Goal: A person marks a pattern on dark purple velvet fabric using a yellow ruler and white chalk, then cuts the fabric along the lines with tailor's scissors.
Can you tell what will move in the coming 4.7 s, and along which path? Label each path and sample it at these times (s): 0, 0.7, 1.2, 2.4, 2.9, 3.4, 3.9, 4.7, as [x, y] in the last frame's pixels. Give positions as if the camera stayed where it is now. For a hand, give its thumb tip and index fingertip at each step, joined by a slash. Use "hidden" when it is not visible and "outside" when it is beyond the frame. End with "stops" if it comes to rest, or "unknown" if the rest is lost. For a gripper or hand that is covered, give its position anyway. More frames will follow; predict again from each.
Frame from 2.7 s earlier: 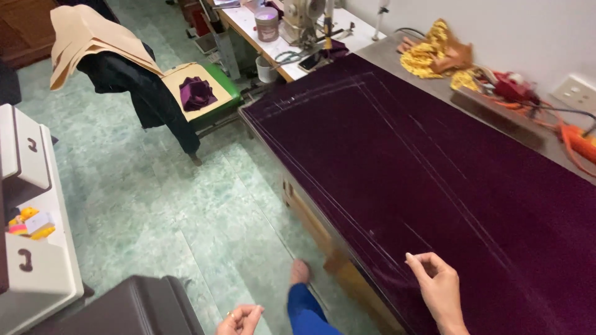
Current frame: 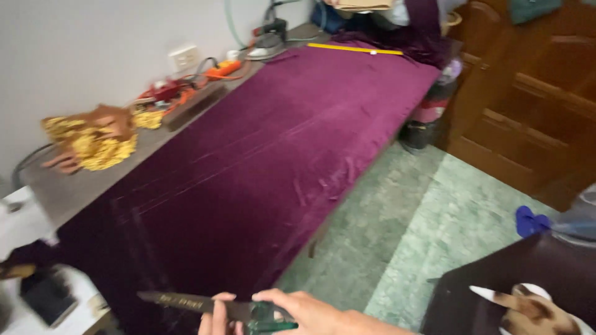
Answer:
green-handled tailor's scissors: [233, 310] [428, 156] [461, 92] [472, 73] [467, 71] [466, 60] [454, 53] [459, 59]
left hand: [235, 318]/[225, 297] [407, 167]/[408, 173] [438, 117]/[434, 121] [425, 99]/[422, 98] [420, 103]/[416, 100] [422, 96]/[418, 98] [411, 82]/[404, 74] [420, 87]/[409, 75]
right hand: outside/[255, 298] [424, 193]/[422, 185] [443, 123]/[451, 125] [461, 98]/[458, 109] [459, 101]/[453, 113] [459, 96]/[451, 110] [443, 89]/[442, 99] [458, 81]/[457, 96]

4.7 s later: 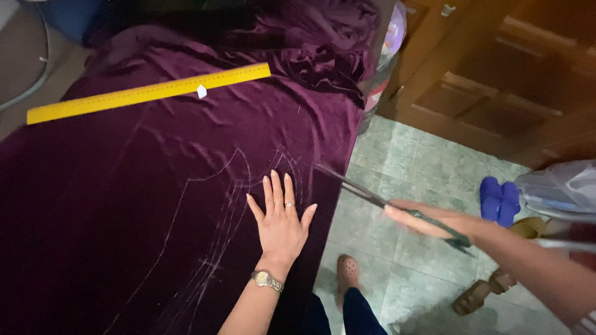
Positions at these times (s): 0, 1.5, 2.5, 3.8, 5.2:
green-handled tailor's scissors: [391, 207] [398, 190] [380, 190] [380, 198] [358, 189]
left hand: [316, 206]/[288, 176] [315, 195]/[283, 165] [317, 194]/[284, 166] stops
right hand: [397, 210]/[398, 205] [394, 198]/[388, 202] [381, 195]/[388, 201] [365, 199]/[381, 209] [333, 186]/[350, 195]

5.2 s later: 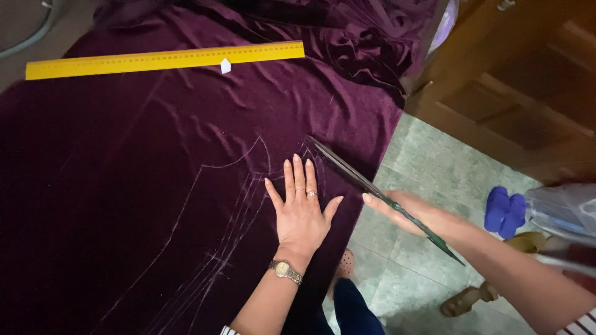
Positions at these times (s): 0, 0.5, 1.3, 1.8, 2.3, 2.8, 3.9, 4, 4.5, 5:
green-handled tailor's scissors: [383, 198] [379, 200] [406, 129] [396, 102] [382, 79] [364, 61] [388, 112] [390, 124] [389, 137] [392, 131]
left hand: [342, 198]/[309, 162] [342, 198]/[309, 162] [337, 191]/[305, 163] [336, 174]/[321, 159] [328, 168]/[314, 152] [326, 166]/[312, 151] [327, 160]/[313, 150] stops
right hand: [358, 193]/[370, 201] [359, 199]/[371, 208] [402, 138]/[403, 147] [398, 111]/[416, 116] [382, 87]/[401, 97] [366, 66]/[389, 74] [387, 120]/[407, 120] [387, 131]/[410, 137] [379, 146]/[380, 151] [381, 142]/[396, 153]

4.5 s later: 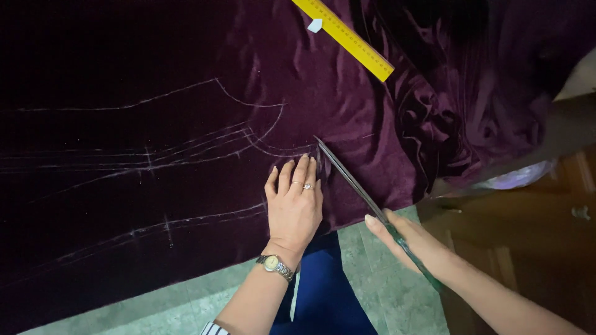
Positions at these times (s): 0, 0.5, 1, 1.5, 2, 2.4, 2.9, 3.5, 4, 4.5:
green-handled tailor's scissors: [382, 218] [390, 216] [420, 185] [426, 162] [425, 131] [417, 123] [412, 120] [415, 123] [403, 132] [404, 140]
right hand: [366, 216]/[364, 222] [372, 215]/[375, 237] [409, 190]/[427, 218] [417, 168]/[432, 191] [427, 146]/[450, 146] [415, 140]/[437, 133] [410, 137]/[432, 133] [412, 140]/[435, 133] [398, 150]/[424, 139] [399, 156]/[425, 146]

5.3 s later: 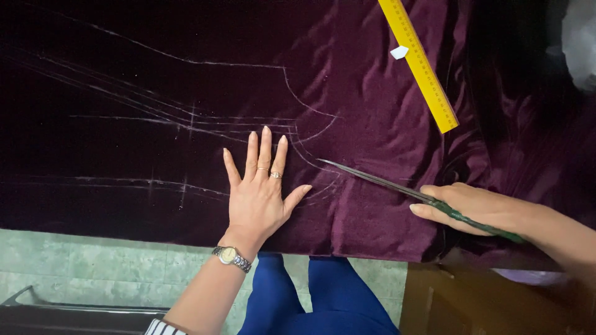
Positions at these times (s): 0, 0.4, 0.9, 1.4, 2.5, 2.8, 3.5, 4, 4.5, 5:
green-handled tailor's scissors: [425, 198] [424, 203] [405, 212] [393, 218] [365, 234] [363, 234] [339, 228] [335, 225] [336, 230] [334, 236]
left hand: [311, 185]/[284, 137] [310, 186]/[284, 136] [310, 187]/[284, 137] [309, 186]/[283, 137] [308, 184]/[281, 135] [288, 163]/[273, 111] [282, 167]/[284, 114] [269, 166]/[256, 105] [276, 166]/[273, 112] [276, 164]/[274, 113]
right hand: [414, 211]/[441, 213] [412, 215]/[441, 221] [391, 219]/[417, 229] [382, 225]/[414, 237] [354, 233]/[377, 255] [354, 238]/[354, 254] [328, 226]/[337, 247] [323, 221]/[336, 235] [324, 226]/[333, 241] [324, 233]/[331, 254]

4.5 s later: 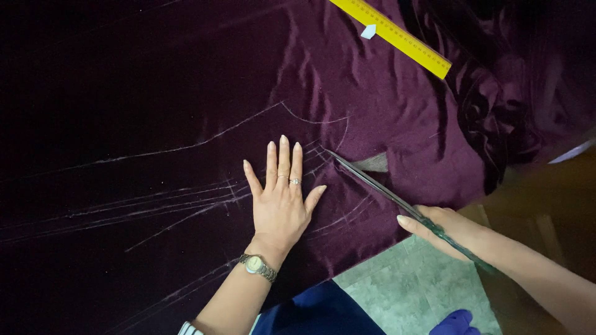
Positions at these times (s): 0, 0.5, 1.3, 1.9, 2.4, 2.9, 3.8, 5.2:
green-handled tailor's scissors: [414, 213] [413, 218] [400, 224] [401, 222] [449, 111] [450, 79] stops
dark purple velvet fabric: [291, 126] [291, 126] [291, 126] [291, 126] [291, 126] [291, 126] [291, 126] [310, 110]
left hand: [325, 187]/[297, 145] [325, 187]/[298, 145] [325, 187]/[298, 145] [326, 185]/[299, 144] [363, 224]/[346, 180] [248, 281]/[243, 268] [395, 237]/[393, 240] outside
right hand: [396, 214]/[403, 220] [397, 219]/[408, 233] [374, 219]/[393, 221] [378, 217]/[393, 243] [429, 137]/[459, 122] [441, 112]/[466, 83] unknown

